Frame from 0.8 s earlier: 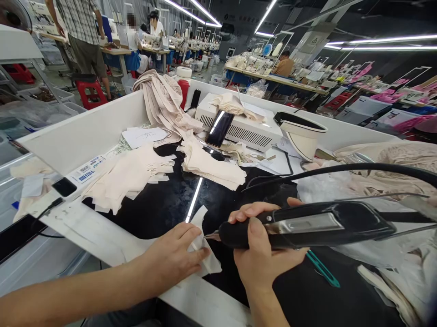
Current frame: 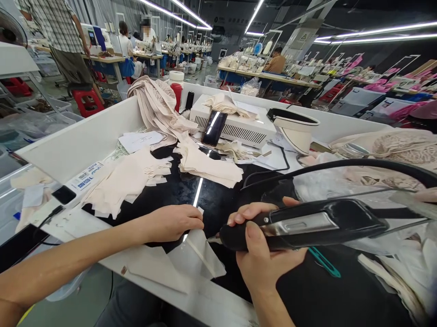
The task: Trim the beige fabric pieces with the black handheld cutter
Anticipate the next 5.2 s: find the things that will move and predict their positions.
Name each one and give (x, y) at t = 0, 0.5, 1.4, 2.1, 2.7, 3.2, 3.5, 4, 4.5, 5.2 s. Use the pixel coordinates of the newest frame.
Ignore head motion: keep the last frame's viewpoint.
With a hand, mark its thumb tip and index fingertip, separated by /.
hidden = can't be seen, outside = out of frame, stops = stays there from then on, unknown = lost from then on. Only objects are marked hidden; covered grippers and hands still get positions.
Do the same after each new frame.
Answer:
black handheld cutter: (300, 225) (303, 227) (292, 207) (269, 195) (347, 210) stops
beige fabric piece: (186, 259) (186, 259) (185, 258) (188, 262) (203, 252) (205, 220) (211, 163) (207, 164) (206, 164) (203, 163)
left hand: (185, 223)/(203, 232) (176, 223)/(197, 235) (180, 226)/(200, 236) (177, 222)/(199, 233) (221, 254)/(215, 250) (204, 195)/(210, 188) (199, 150)/(194, 150) (189, 164)/(189, 168) (185, 166)/(185, 171) (197, 147)/(201, 146)
right hand: (243, 213)/(285, 199) (242, 213)/(284, 199) (238, 196)/(277, 186) (230, 189)/(265, 179) (305, 236)/(354, 243) (196, 220)/(197, 228) (219, 176)/(209, 170) (226, 170)/(218, 164) (225, 167)/(220, 157) (225, 168)/(216, 164)

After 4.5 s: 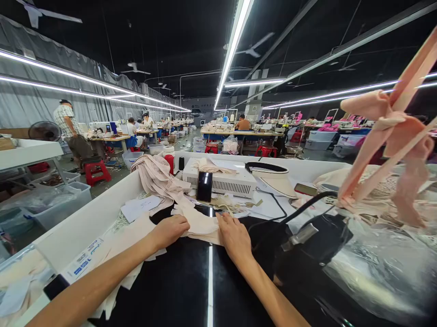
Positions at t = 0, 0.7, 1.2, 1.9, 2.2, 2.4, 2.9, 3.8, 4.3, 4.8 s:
beige fabric piece: hidden hidden hidden hidden hidden hidden (128, 251) (170, 299) (171, 313) (186, 305)
left hand: (183, 228)/(184, 235) (192, 207)/(195, 205) (185, 208)/(187, 208) (198, 229)/(201, 218) (202, 230)/(204, 217) (182, 217)/(186, 209) (141, 224)/(138, 219) (178, 268)/(171, 277) (190, 274)/(178, 288) (187, 282)/(175, 296)
right hand: (223, 225)/(216, 214) (223, 226)/(214, 222) (220, 229)/(218, 230) (214, 231)/(209, 225) (212, 236)/(207, 228) (205, 250)/(198, 241) (194, 282)/(183, 275) (188, 290)/(185, 303) outside (207, 272)/(203, 271)

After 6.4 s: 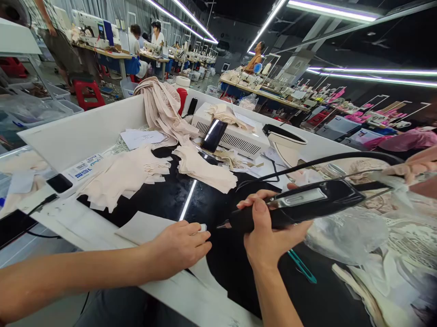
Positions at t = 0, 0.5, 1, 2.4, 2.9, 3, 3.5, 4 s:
black handheld cutter: (295, 204) (281, 198) (281, 199) (276, 199) (270, 201) (269, 201) (312, 219) (319, 231)
beige fabric piece: (160, 233) (157, 232) (155, 231) (154, 231) (152, 231) (153, 231) (149, 219) (155, 216)
left hand: (197, 244)/(205, 246) (200, 246)/(203, 243) (201, 249)/(204, 242) (198, 251)/(202, 242) (197, 251)/(200, 243) (196, 251)/(200, 243) (183, 223)/(189, 216) (199, 247)/(200, 249)
right hand: (253, 194)/(288, 189) (245, 192)/(271, 184) (240, 194)/(268, 184) (236, 194)/(262, 184) (229, 195)/(255, 183) (228, 195)/(255, 183) (254, 206)/(281, 197) (253, 216)/(286, 205)

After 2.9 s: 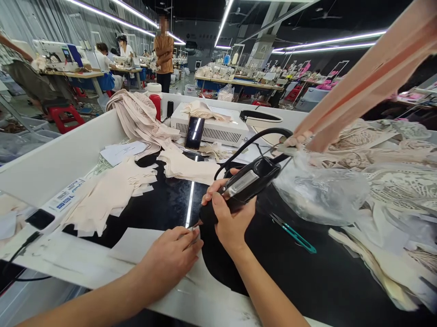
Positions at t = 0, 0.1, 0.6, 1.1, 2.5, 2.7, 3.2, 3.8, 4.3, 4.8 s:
black handheld cutter: (240, 188) (240, 188) (275, 196) (281, 206) (281, 204) (279, 209) (281, 210) (255, 193) (263, 195) (268, 201)
beige fabric piece: (150, 243) (151, 243) (145, 232) (149, 228) (148, 227) stops
left hand: (198, 252)/(201, 244) (198, 253)/(201, 243) (180, 227)/(186, 219) (198, 248)/(200, 250) (196, 242)/(201, 243) (196, 243)/(200, 243) (189, 238)/(191, 240) stops
right hand: (210, 189)/(232, 173) (210, 190)/(232, 173) (234, 195)/(256, 180) (235, 205)/(262, 187) (235, 205)/(259, 187) (233, 208)/(258, 191) (233, 211)/(259, 191) (219, 195)/(242, 180) (226, 196)/(249, 181) (228, 200)/(251, 184)

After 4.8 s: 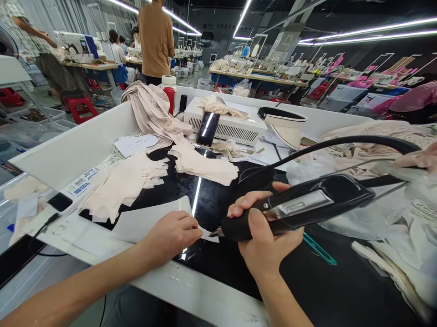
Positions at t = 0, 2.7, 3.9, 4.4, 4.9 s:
black handheld cutter: (297, 205) hidden (250, 182) (247, 180) (246, 182)
beige fabric piece: (154, 219) (168, 219) (167, 234) stops
left hand: (198, 232)/(201, 236) (204, 228)/(197, 229) (186, 235)/(202, 208) (186, 235)/(202, 210) (185, 234)/(197, 215)

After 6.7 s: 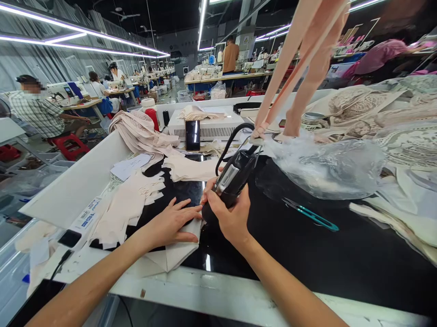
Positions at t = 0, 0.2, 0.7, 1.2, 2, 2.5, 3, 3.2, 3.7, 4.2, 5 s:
black handheld cutter: (231, 181) (236, 184) (241, 185) (247, 182) (257, 186) (253, 181) (216, 164) (215, 165) (221, 167) (228, 168) (223, 174)
beige fabric piece: (178, 249) (177, 250) (180, 247) (187, 233) (191, 238) (191, 238) (191, 239) (191, 239) (192, 239) stops
left hand: (196, 243)/(203, 221) (196, 243)/(205, 218) (196, 237)/(198, 220) (182, 243)/(188, 245) (181, 223)/(191, 220) (179, 227)/(191, 221) (181, 227)/(192, 222) (182, 227)/(192, 222) (181, 228)/(192, 221) (181, 226)/(192, 221) (185, 232)/(194, 230)
right hand: (206, 189)/(218, 177) (207, 193)/(219, 182) (210, 195)/(226, 177) (214, 191)/(231, 171) (223, 194)/(236, 175) (221, 188)/(236, 168) (192, 175)/(206, 159) (192, 175)/(205, 160) (195, 177)/(207, 161) (199, 178)/(214, 162) (197, 184)/(212, 172)

